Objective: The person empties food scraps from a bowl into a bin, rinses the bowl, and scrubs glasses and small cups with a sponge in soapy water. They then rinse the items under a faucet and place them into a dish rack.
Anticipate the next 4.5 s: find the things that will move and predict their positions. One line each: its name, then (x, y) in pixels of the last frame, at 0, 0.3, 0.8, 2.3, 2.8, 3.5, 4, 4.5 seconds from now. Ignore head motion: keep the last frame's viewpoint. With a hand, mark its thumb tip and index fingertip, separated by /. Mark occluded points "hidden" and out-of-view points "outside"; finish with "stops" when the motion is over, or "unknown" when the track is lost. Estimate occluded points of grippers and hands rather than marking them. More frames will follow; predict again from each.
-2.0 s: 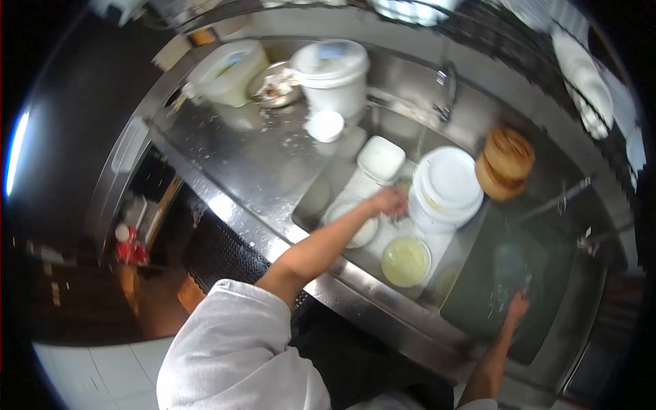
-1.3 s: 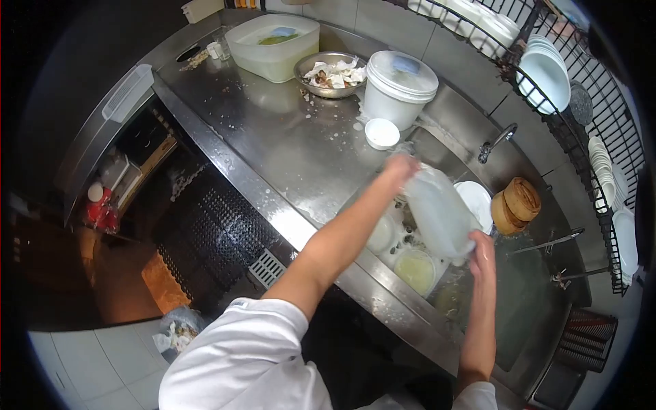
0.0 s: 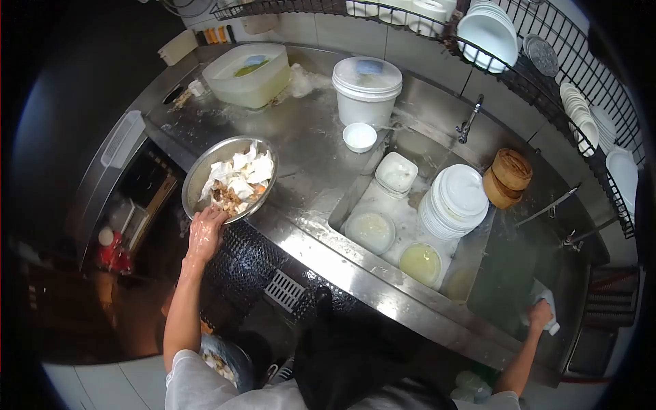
perforated steel bowl: (230, 179) (227, 235) (217, 297) (186, 377) (179, 374) (185, 366) (191, 358) (185, 357)
cut plastic jug scoop: (543, 305) (521, 286) (427, 252) (368, 208) (394, 214) (404, 224) (396, 221) (383, 219)
left hand: (223, 226)/(226, 221) (238, 290)/(237, 285) (241, 342)/(240, 338) (184, 379)/(182, 376) (180, 377)/(177, 374) (188, 369)/(184, 369) (195, 362)/(191, 361) (193, 362)/(190, 363)
right hand: (531, 307)/(541, 304) (532, 299)/(531, 298) (467, 261)/(471, 261) (401, 221)/(403, 225) (424, 230)/(426, 230) (431, 241)/(435, 245) (424, 241)/(427, 248) (413, 232)/(417, 236)

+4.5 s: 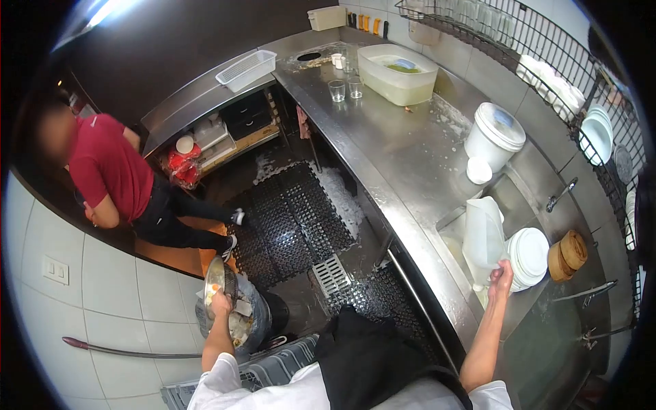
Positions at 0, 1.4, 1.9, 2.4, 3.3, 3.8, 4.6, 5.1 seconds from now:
perforated steel bowl: (220, 287) (410, 160) stops
cut plastic jug scoop: (484, 241) (505, 227) (507, 225) (486, 210) (496, 216) (487, 217) (483, 209) (480, 202)
left hand: (227, 295)/(223, 295) (384, 178)/(392, 174) (405, 107)/(409, 103) (424, 125)/(430, 127) (398, 168)/(391, 164) (403, 180)/(401, 178) (400, 181)/(399, 181) (401, 169)/(396, 172)
right hand: (502, 260)/(503, 264) (516, 250)/(513, 256) (516, 247)/(511, 253) (494, 224)/(491, 229) (513, 237)/(508, 243) (509, 233)/(500, 238) (507, 222)/(500, 231) (503, 212)/(497, 224)

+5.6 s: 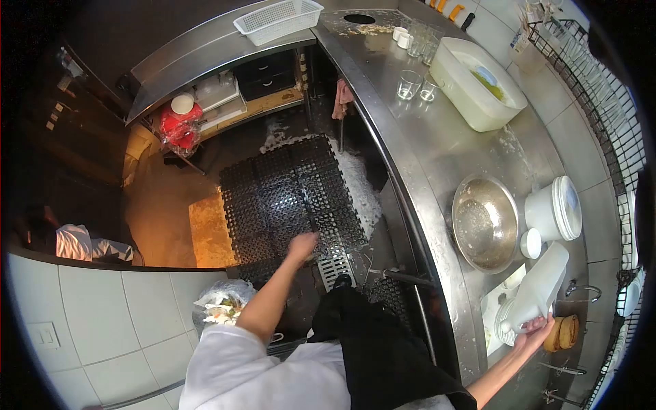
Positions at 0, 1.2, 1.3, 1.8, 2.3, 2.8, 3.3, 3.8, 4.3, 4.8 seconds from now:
perforated steel bowl: (486, 223) (486, 223) (486, 223) (516, 232) (488, 222) (507, 202) (517, 182) (515, 187) (537, 340) (512, 338)
cut plastic jug scoop: (535, 292) (513, 394) (506, 402) (507, 398) (529, 341) (524, 293) (550, 244) (544, 285) outside (533, 404)
left hand: (318, 238)/(317, 241) (443, 221)/(444, 212) (482, 264)/(489, 253) (527, 267)/(529, 259) (505, 281)/(510, 270) (518, 238)/(519, 232) (532, 174)/(532, 172) (530, 190)/(528, 191) (546, 366)/(547, 360) (534, 349)/(530, 345)
right hand: (552, 314)/(544, 321) (527, 402)/(521, 405) (519, 405)/outside outside (536, 378)/(537, 370) (558, 323)/(552, 326) (587, 284)/(577, 287) (577, 324)/(568, 322) outside (529, 387)/(528, 382)

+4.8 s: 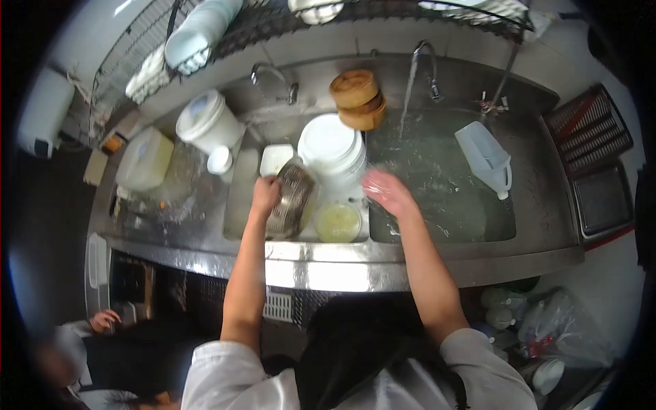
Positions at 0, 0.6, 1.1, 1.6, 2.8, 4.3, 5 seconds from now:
perforated steel bowl: (291, 199) (279, 193) (291, 195) (451, 161) (556, 182) (550, 163) (550, 163)
left hand: (280, 181)/(279, 186) (271, 173)/(277, 174) (288, 193)/(292, 191) (464, 212)/(471, 202) (555, 204)/(557, 198) (514, 182)/(498, 185) (521, 205)/(505, 214)
right hand: (379, 173)/(373, 173) (417, 210)/(416, 208) (510, 237)/(507, 234) (550, 258)/(548, 255) (539, 177)/(538, 182) (563, 195)/(563, 197) (564, 196)/(564, 197)

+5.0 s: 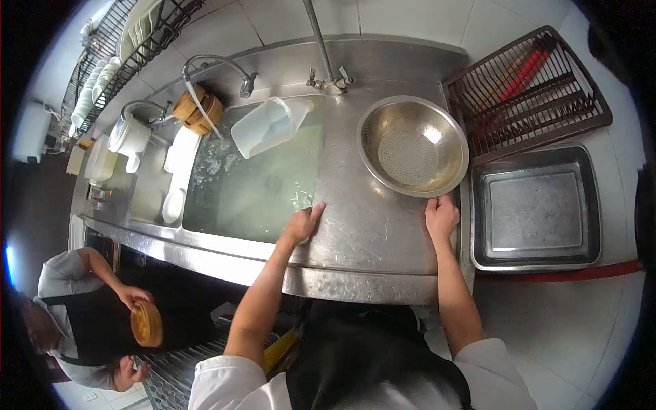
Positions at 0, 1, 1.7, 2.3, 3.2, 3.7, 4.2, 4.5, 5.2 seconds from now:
left hand: (321, 206)/(311, 214) (258, 226)/(254, 228) (257, 221)/(252, 225) (292, 193)/(295, 187) (376, 229)/(373, 226) (379, 227)/(382, 223) (373, 229)/(372, 223) (368, 228)/(370, 220) (357, 205)/(338, 182)
right hand: (434, 197)/(438, 199) (436, 196)/(439, 195) (438, 196)/(441, 196) (456, 242)/(457, 253) (416, 224)/(407, 224) (428, 225)/(414, 223) (421, 223)/(412, 220) (424, 221)/(411, 218) (431, 195)/(422, 189)

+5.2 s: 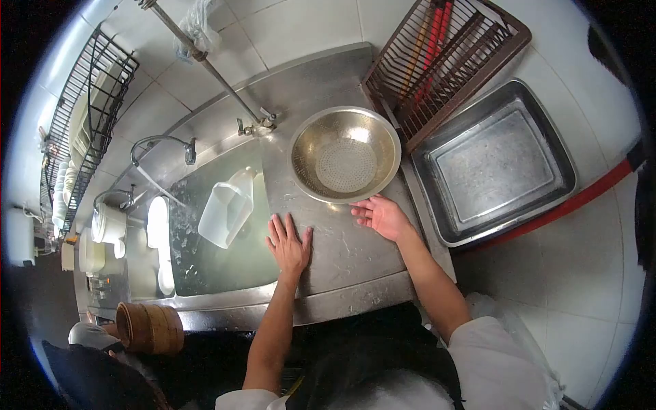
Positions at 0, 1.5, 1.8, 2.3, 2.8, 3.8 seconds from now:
perforated steel bowl: (345, 155) (332, 108) (329, 112) (331, 112) (335, 114) (236, 236)
left hand: (310, 230)/(287, 215) (282, 205)/(269, 213) (282, 206)/(269, 213) (282, 205)/(269, 213) (281, 207)/(270, 217) (183, 294)/(198, 278)
right hand: (372, 197)/(362, 194) (370, 121)/(344, 122) (373, 117)/(345, 117) (380, 116)/(350, 117) (369, 118)/(353, 114) (261, 231)/(252, 232)

